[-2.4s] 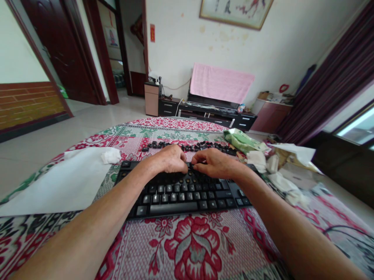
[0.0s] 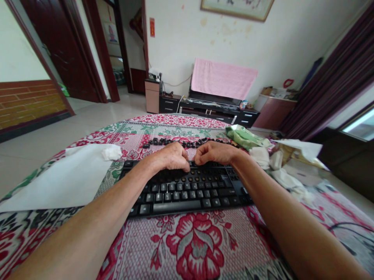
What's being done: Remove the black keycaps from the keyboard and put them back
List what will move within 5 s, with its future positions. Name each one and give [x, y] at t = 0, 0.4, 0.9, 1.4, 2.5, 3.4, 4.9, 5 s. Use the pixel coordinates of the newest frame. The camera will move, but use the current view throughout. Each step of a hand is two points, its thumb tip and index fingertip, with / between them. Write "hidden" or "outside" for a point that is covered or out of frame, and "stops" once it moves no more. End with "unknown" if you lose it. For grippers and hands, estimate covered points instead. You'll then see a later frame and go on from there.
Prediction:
black keyboard: [188, 187] [188, 186] [188, 188] [186, 184] [183, 177] stops
black keycap: hidden hidden hidden hidden [202, 139] [195, 159] stops
left hand: [189, 170]/[186, 168] [189, 170]/[186, 169] [189, 171]/[187, 169] [185, 168]/[186, 167] [181, 162]/[185, 163] stops
right hand: [201, 163]/[199, 163] [200, 162]/[198, 163] [199, 162]/[197, 164] [201, 155]/[197, 159] [201, 136]/[201, 137] [201, 158]/[199, 163] [202, 161]/[198, 162] [203, 161]/[198, 162]

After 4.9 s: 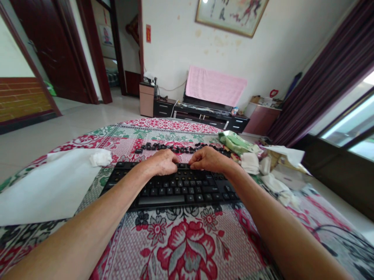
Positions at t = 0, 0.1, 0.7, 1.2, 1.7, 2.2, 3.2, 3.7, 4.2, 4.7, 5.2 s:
black keyboard: [175, 184] [175, 184] [176, 183] [175, 183] [176, 185] [176, 189] [177, 193] [177, 193] [176, 186] stops
left hand: [175, 169]/[179, 169] [175, 169]/[180, 169] [175, 169]/[179, 169] [175, 170]/[179, 170] [175, 170]/[178, 171] [175, 171]/[178, 172] [177, 174]/[176, 176] [177, 174]/[177, 176] [176, 169]/[177, 171] [185, 169]/[186, 171] [185, 169]/[184, 171]
right hand: [196, 167]/[191, 168] [196, 167]/[192, 168] [197, 166]/[192, 166] [195, 166]/[190, 167] [197, 167]/[192, 167] [196, 168]/[191, 169] [194, 169]/[194, 172] [193, 169]/[192, 171] [211, 163]/[214, 168] [201, 144]/[198, 143] [198, 141]/[196, 142]

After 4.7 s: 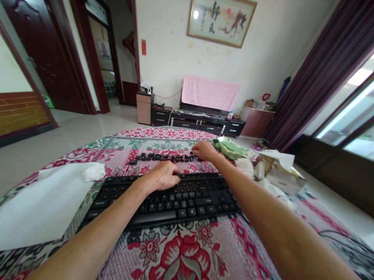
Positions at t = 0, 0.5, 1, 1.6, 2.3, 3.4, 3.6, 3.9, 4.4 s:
black keycap: [193, 153] [193, 151] [198, 163] [197, 167] [191, 174] [188, 176] [189, 176] [188, 176] hidden
right hand: [195, 152]/[193, 151] [193, 149]/[191, 150] [203, 164]/[198, 158] [202, 169]/[196, 166] [197, 173]/[189, 173] [193, 178]/[189, 177] [193, 178]/[189, 178] [194, 176]/[189, 177] [195, 175]/[189, 177]

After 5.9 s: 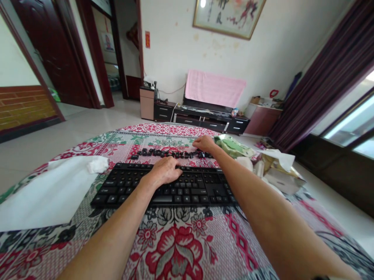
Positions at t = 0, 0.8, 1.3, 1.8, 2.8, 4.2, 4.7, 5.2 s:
black keycap: [195, 148] [200, 159] [197, 164] [194, 168] [193, 170] hidden hidden hidden
black keycap: hidden hidden hidden hidden hidden hidden [198, 150] [207, 152]
right hand: [195, 143]/[194, 145] [204, 160]/[200, 156] [202, 166]/[195, 164] [200, 167]/[195, 167] [198, 171]/[195, 171] [204, 145]/[201, 145] [200, 147]/[199, 147] [211, 151]/[205, 147]

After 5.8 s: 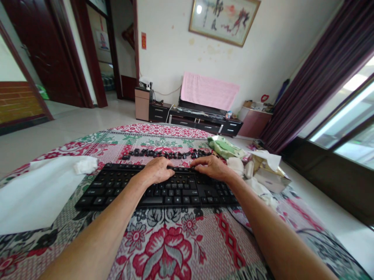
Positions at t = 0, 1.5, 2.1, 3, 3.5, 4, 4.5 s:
black keycap: hidden hidden hidden hidden hidden [193, 151] [200, 154]
right hand: [199, 168]/[192, 165] [198, 169]/[196, 168] [195, 169]/[191, 168] [194, 169]/[189, 170] [201, 148]/[198, 148] [195, 147]/[195, 149] [202, 151]/[197, 154]

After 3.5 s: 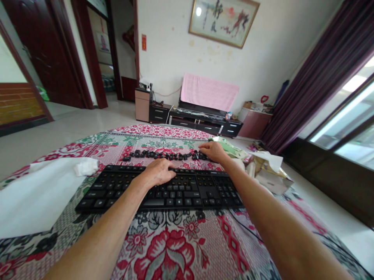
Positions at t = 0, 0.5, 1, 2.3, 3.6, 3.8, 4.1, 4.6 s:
black keycap: hidden [194, 152] [201, 155] [199, 172] hidden hidden hidden hidden
black keycap: hidden hidden hidden hidden [201, 152] [199, 152] [205, 145] [204, 163]
right hand: [202, 150]/[199, 149] [196, 149]/[196, 151] [204, 153]/[198, 155] [202, 172]/[199, 172] [202, 149]/[202, 152] [200, 149]/[201, 153] [207, 143]/[204, 143] [207, 166]/[203, 163]

